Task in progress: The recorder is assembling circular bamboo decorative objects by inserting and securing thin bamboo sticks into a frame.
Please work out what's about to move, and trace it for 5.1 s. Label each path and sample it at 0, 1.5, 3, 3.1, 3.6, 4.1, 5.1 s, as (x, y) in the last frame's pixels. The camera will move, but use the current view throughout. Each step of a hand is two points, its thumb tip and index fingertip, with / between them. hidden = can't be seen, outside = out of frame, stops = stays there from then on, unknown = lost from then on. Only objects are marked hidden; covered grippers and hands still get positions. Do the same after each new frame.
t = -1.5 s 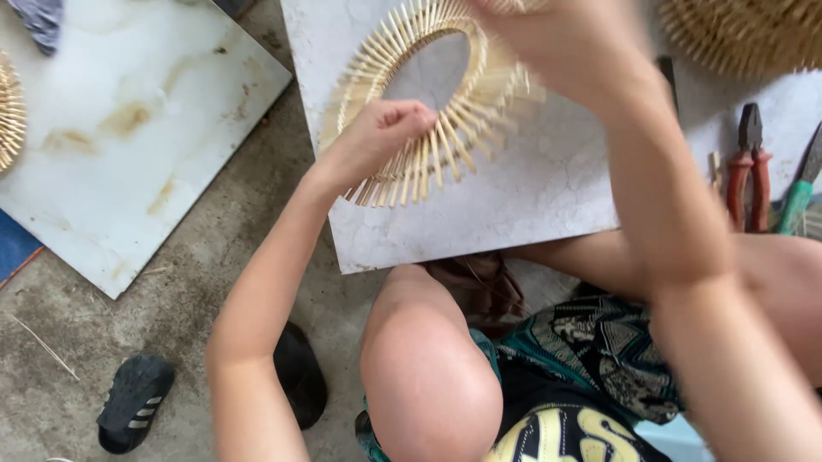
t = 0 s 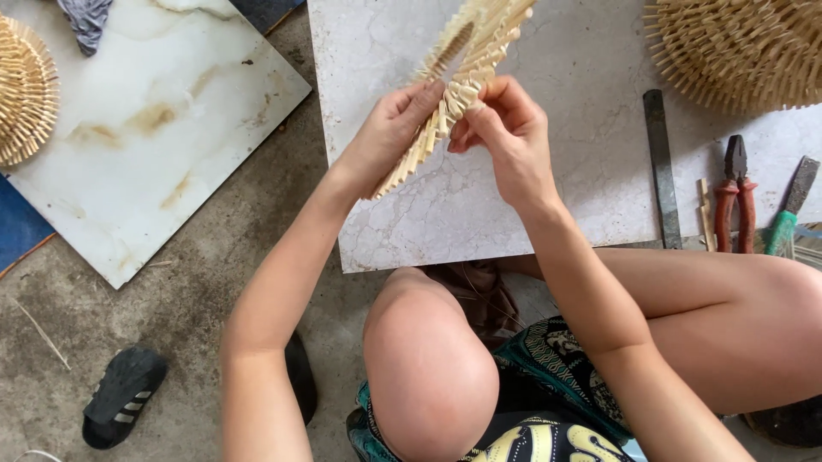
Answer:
round bamboo spoke frame: (452, 71) (436, 117) (441, 121) stops
left hand: (436, 88)/(457, 111) (452, 161)/(463, 166) (450, 187)/(449, 168) (452, 188)/(449, 167) (454, 182)/(452, 162) (456, 188)/(453, 177) (471, 176)/(465, 163)
right hand: (475, 106)/(467, 103) (462, 174)/(464, 169) (461, 174)/(462, 166) (458, 173)/(462, 165) (468, 175)/(472, 168) (472, 177)/(473, 169) (483, 180)/(485, 171)

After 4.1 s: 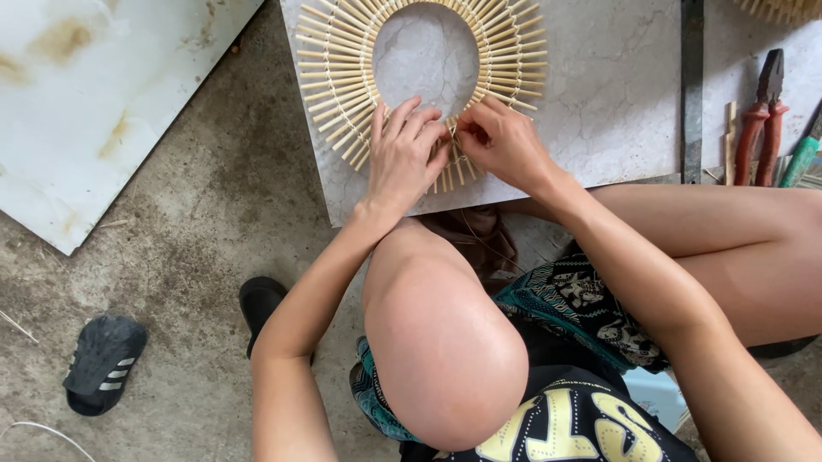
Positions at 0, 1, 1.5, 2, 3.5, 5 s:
left hand: (444, 148)/(441, 134) (460, 132)/(453, 117) (463, 138)/(453, 116) (455, 135)/(451, 118) (436, 127)/(436, 122) (436, 124)/(444, 116)
right hand: (463, 135)/(463, 124) (475, 137)/(477, 127) (479, 129)/(482, 122) (473, 129)/(473, 120) (453, 129)/(460, 127) (454, 129)/(462, 128)

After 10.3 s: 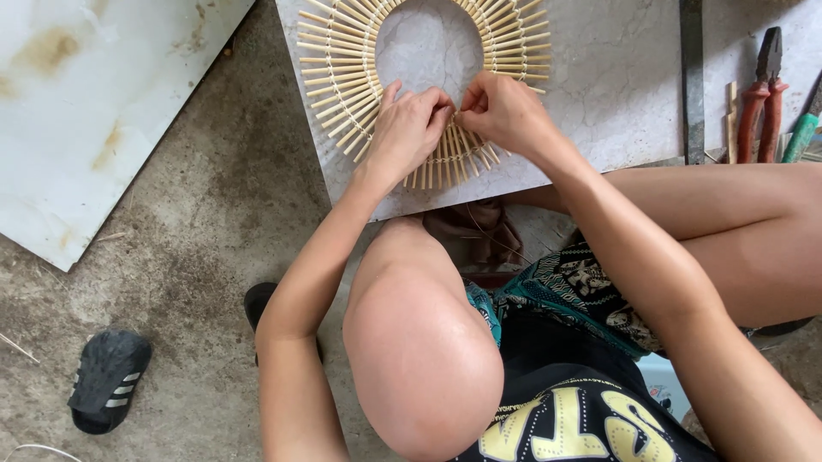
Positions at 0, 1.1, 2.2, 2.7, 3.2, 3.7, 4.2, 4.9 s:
round bamboo spoke frame: (429, 51) (437, 49) (441, 45) (439, 46) (448, 13) (443, 49) (445, 43) (439, 40)
thin bamboo binding strip: hidden hidden (476, 102) (487, 135) (506, 81) (443, 113) (486, 109) (461, 80)
left hand: (447, 109)/(447, 108) (461, 103)/(464, 96) (461, 105)/(466, 97) (467, 104)/(467, 96) (449, 47)/(454, 46) (422, 37)/(449, 32) (430, 28)/(458, 22) (420, 14)/(447, 4)
right hand: (464, 117)/(471, 108) (475, 108)/(487, 103) (492, 117)/(490, 105) (506, 148)/(497, 162) (532, 110)/(526, 103) (461, 96)/(470, 68) (455, 83)/(480, 64) (481, 107)/(471, 94)

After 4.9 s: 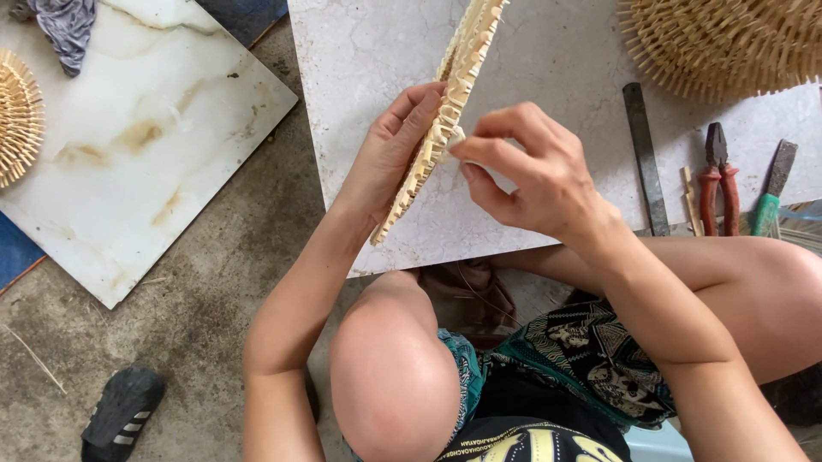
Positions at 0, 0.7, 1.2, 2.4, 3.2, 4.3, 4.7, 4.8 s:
round bamboo spoke frame: (443, 113) (449, 106) (455, 105) (470, 105) (461, 106) stops
thin bamboo binding strip: (456, 139) (458, 156) (463, 159) (489, 139) (488, 128) (484, 126) (490, 125) (511, 106)
left hand: (427, 96)/(450, 90) (436, 99)/(454, 96) (447, 100)/(463, 103) (469, 83)/(484, 89) (466, 69)/(481, 93) stops
right hand: (472, 158)/(462, 148) (471, 145)/(478, 137) (472, 134)/(465, 113) (495, 116)/(498, 100) (500, 98)/(506, 85) (489, 85)/(496, 81) (488, 94)/(494, 76) (484, 94)/(494, 77)

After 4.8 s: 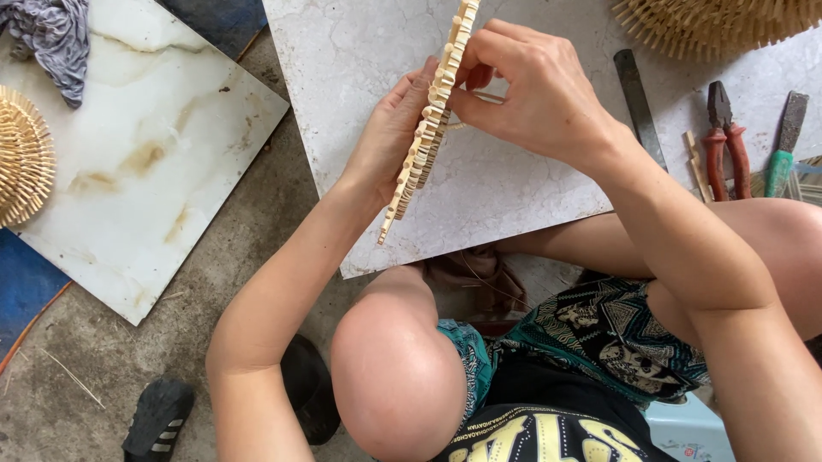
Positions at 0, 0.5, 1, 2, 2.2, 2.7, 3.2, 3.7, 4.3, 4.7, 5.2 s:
round bamboo spoke frame: (434, 109) (433, 111) (434, 110) (422, 100) (420, 121) (401, 155) (408, 156) (411, 134) (431, 138) (391, 149) (402, 163)
thin bamboo binding strip: (480, 103) (467, 115) (467, 118) (463, 68) (406, 116) (356, 154) (359, 156) (443, 146) (486, 144) (403, 159) (338, 170)
left hand: (431, 69)/(456, 85) (430, 68)/(454, 86) (431, 66)/(455, 83) (402, 93)/(421, 82) (376, 144)/(396, 116) (359, 221)/(369, 192) (350, 227)/(361, 202) (402, 152)/(416, 122) (402, 147)/(421, 115) (357, 166)/(365, 144) (287, 178)/(344, 174)
right hand: (452, 93)/(461, 75) (465, 75)/(462, 67) (462, 79)/(464, 72) (486, 50)/(480, 48) (422, 113)/(424, 108) (367, 157)/(369, 150) (367, 156)/(372, 151) (439, 157)/(448, 133) (425, 150)/(436, 129) (400, 176)/(402, 158) (370, 180)/(369, 170)

